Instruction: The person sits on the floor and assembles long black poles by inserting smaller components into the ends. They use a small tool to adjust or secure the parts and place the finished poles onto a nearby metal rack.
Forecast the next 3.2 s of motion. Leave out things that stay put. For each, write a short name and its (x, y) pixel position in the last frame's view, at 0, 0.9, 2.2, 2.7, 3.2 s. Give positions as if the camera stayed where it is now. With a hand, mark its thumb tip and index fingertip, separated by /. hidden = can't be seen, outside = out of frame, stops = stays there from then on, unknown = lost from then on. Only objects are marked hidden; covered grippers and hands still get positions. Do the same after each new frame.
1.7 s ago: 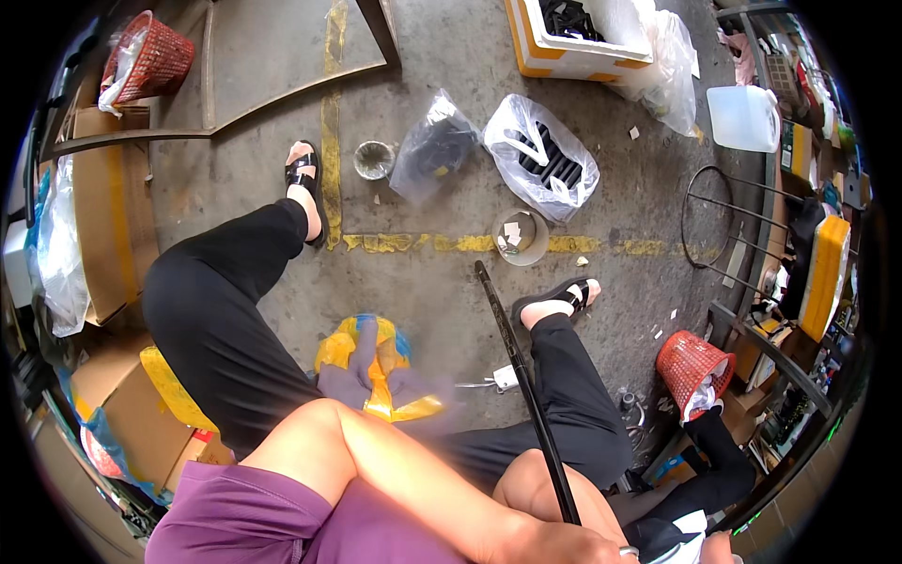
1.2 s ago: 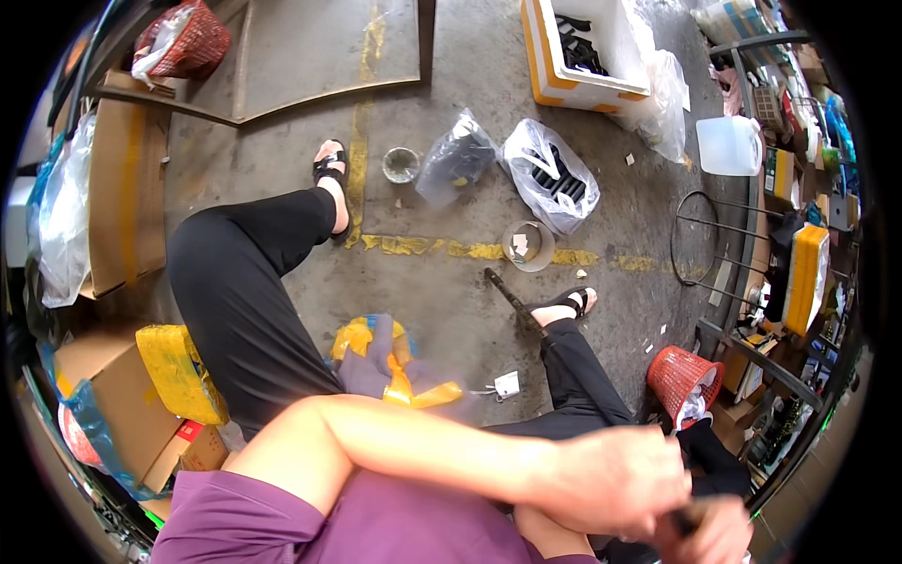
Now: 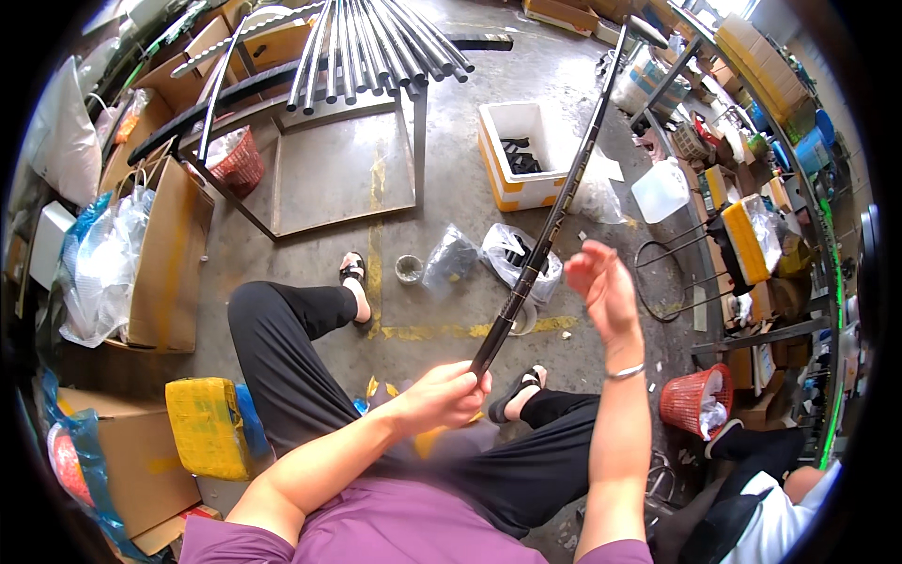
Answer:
black pole with gold lettering: (568, 195) (577, 194) (577, 214) (582, 210) (621, 185)
left hand: (470, 371)/(484, 386) (506, 375)/(503, 384) (502, 387)/(497, 399) (500, 406)/(497, 414) (447, 377)/(444, 358)
right hand: (613, 242)/(585, 239) (592, 244)/(568, 245) (583, 222)/(562, 222) (588, 219)/(564, 218) (595, 216)/(572, 215)

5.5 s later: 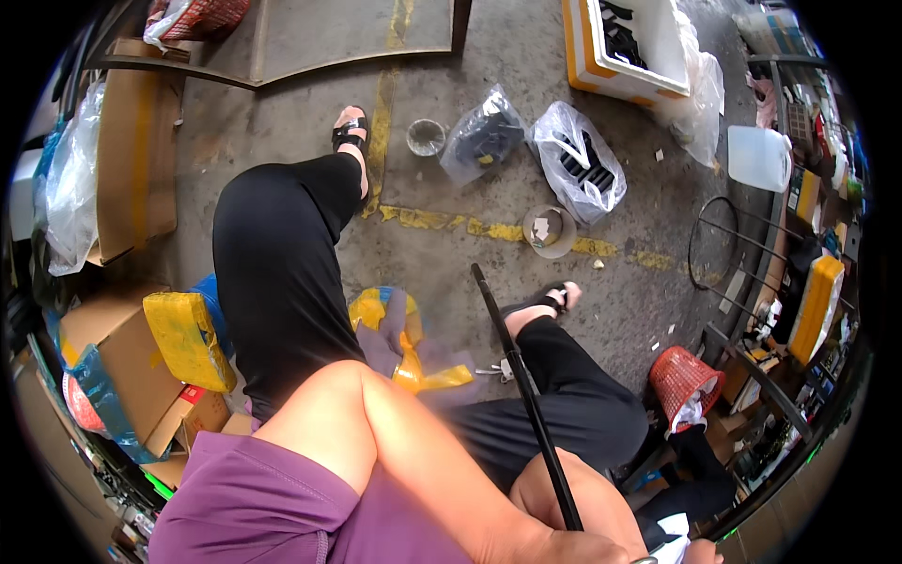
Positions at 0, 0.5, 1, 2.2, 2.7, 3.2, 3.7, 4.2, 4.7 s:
black pole with gold lettering: (536, 416) (536, 436) (615, 425) outside outside (758, 48) (776, 95) stops
left hand: outside outside (547, 384)/(569, 383) unknown

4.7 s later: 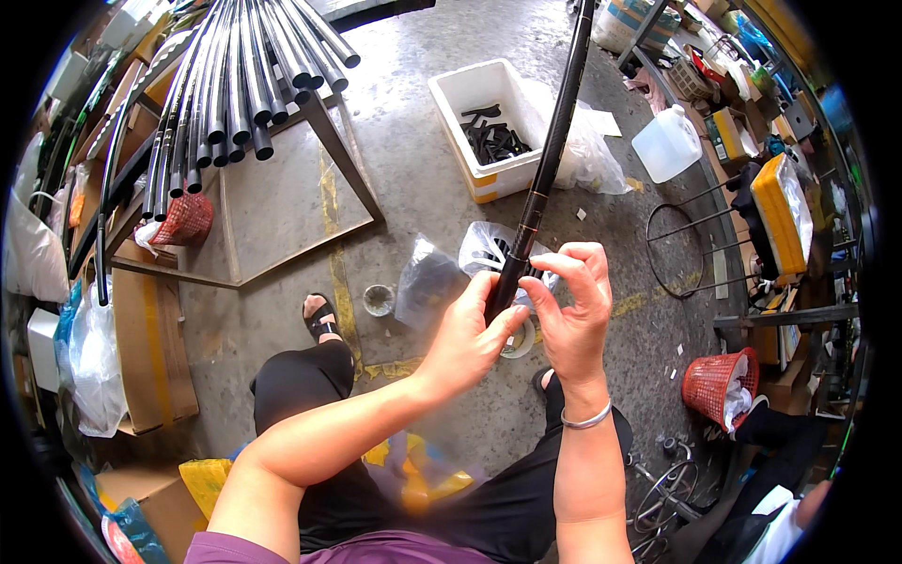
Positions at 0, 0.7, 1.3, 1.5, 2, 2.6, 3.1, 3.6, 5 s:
black pole with gold lettering: (564, 113) (566, 114) (559, 119) (559, 120) (555, 128) (460, 172) (460, 183) (487, 163) (534, 138)
left hand: (525, 307)/(515, 294) (532, 307)/(523, 302) (520, 301)/(522, 327) (516, 301)/(519, 330) (500, 293)/(509, 330) (440, 268)/(443, 291) (430, 286)/(423, 300) (442, 296)/(434, 309) (450, 310)/(468, 352)
right hand: (523, 284)/(538, 264) (521, 285)/(557, 258) (551, 274)/(551, 265) (549, 275)/(551, 268) (550, 280)/(552, 274) (534, 348)/(539, 343) (506, 341)/(515, 335) (507, 337)/(511, 332) (500, 297)/(506, 290)

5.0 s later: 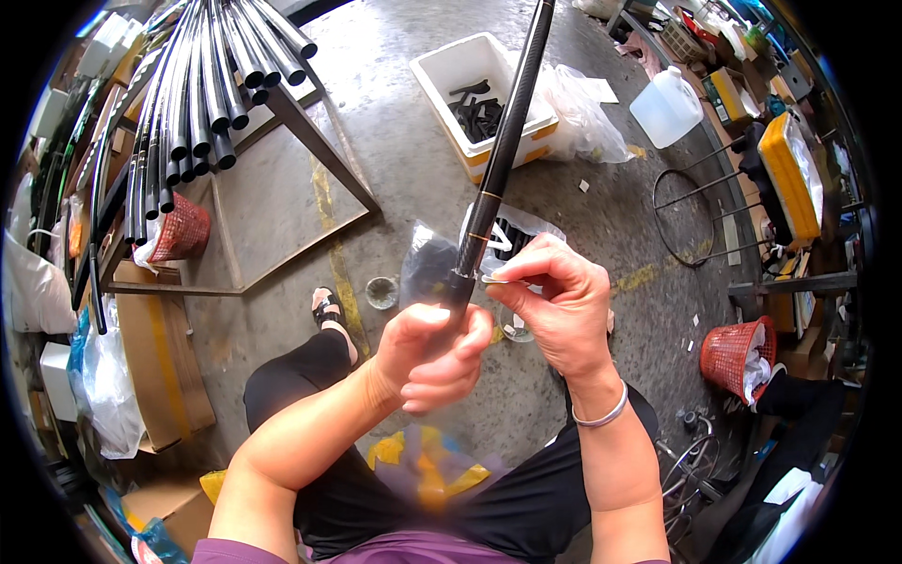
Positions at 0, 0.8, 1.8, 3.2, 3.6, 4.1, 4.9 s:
black pole with gold lettering: (517, 106) (520, 111) (532, 114) (540, 118) (544, 120) (555, 120) (575, 124)
left hand: (441, 307)/(464, 351) (449, 310)/(470, 356) (465, 314)/(481, 356) (476, 312)/(481, 350) (481, 315)/(485, 348) (490, 318)/(485, 342) (485, 298)/(483, 318)
right hand: (498, 286)/(503, 279) (493, 291)/(500, 280) (503, 293)/(508, 283) (505, 291)/(510, 281) (501, 295)/(512, 280) (503, 294)/(513, 282) (517, 289)/(520, 278)

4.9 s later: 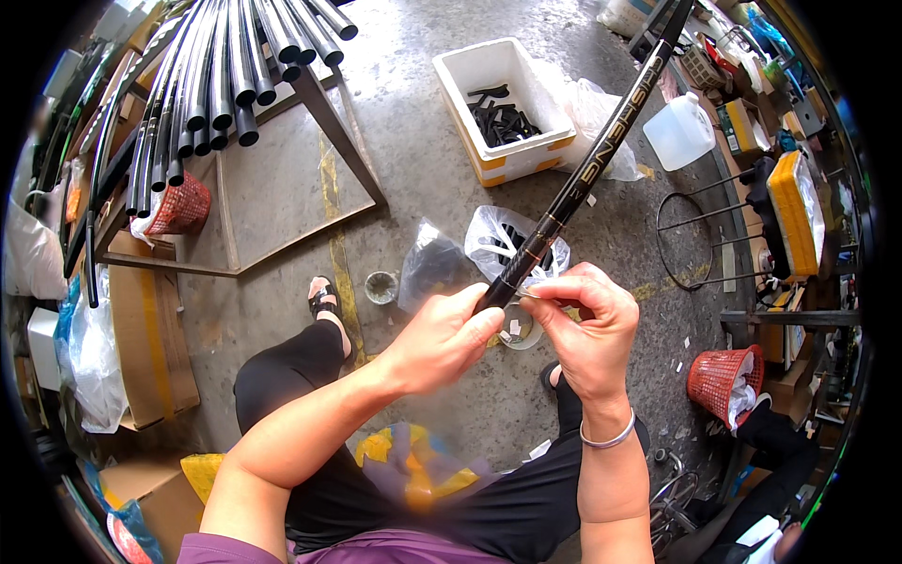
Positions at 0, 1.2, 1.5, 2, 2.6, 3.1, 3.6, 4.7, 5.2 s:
black pole with gold lettering: (607, 144) (602, 142) (611, 146) (621, 147) (614, 148) (624, 150) (633, 154) (627, 158) (577, 125)
small flat white tool: (527, 293) (531, 295) (530, 294) (531, 293) (536, 296) (534, 296) (535, 297) (541, 298) (559, 291)
left hand: (502, 306)/(495, 325) (503, 315)/(508, 317) (494, 304)/(508, 322) (502, 312)/(509, 302) (499, 314)/(507, 305) (501, 314)/(512, 303) (501, 320)/(505, 299) (502, 321)/(496, 295) (484, 294)/(497, 289)
right hand: (532, 299)/(538, 289) (537, 304)/(542, 293) (535, 300)/(541, 292) (534, 301)/(541, 289) (543, 305)/(547, 295) (539, 307)/(543, 294) (543, 305)/(545, 293) (541, 304)/(549, 293) (550, 303)/(562, 293)

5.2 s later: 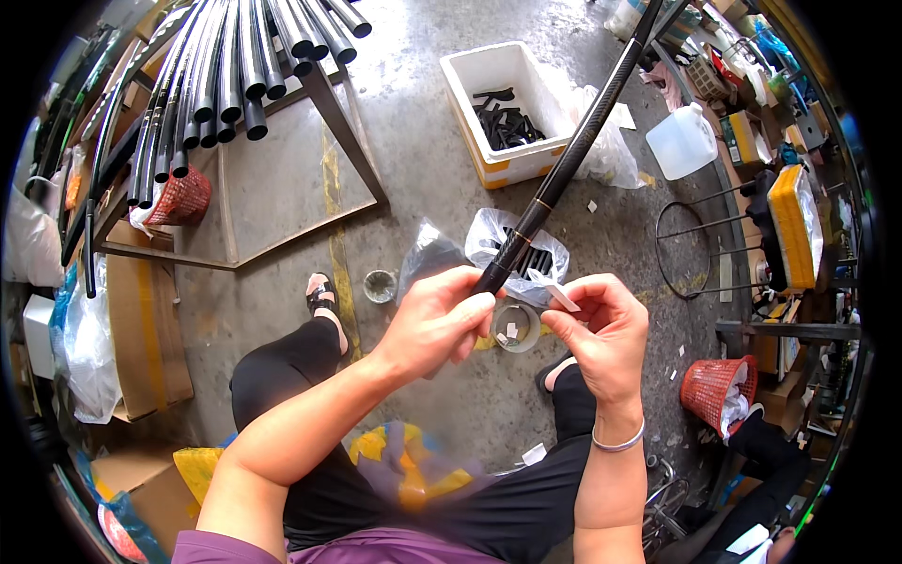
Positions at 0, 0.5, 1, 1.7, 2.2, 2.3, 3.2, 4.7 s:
black pole with gold lettering: (586, 134) (573, 129) (576, 135) (622, 160) (628, 165) (639, 173) (622, 163) (115, 136)
small flat white tool: (562, 298) (557, 295) (544, 297) (533, 292) (526, 293) (525, 292) (564, 277) (486, 347)
left hand: (488, 298)/(501, 293) (491, 303)/(490, 279) (492, 307)/(491, 289) (498, 320)/(496, 297) (493, 326)/(488, 298) (497, 329)/(493, 298) (500, 312)/(499, 294) (127, 199)/(122, 198)
right hand: (553, 309)/(564, 300) (551, 298)/(574, 308) (531, 312)/(555, 311) (541, 298)/(547, 293) (536, 303)/(541, 296) (540, 301)/(545, 294) (567, 287)/(578, 279) (492, 345)/(494, 325)

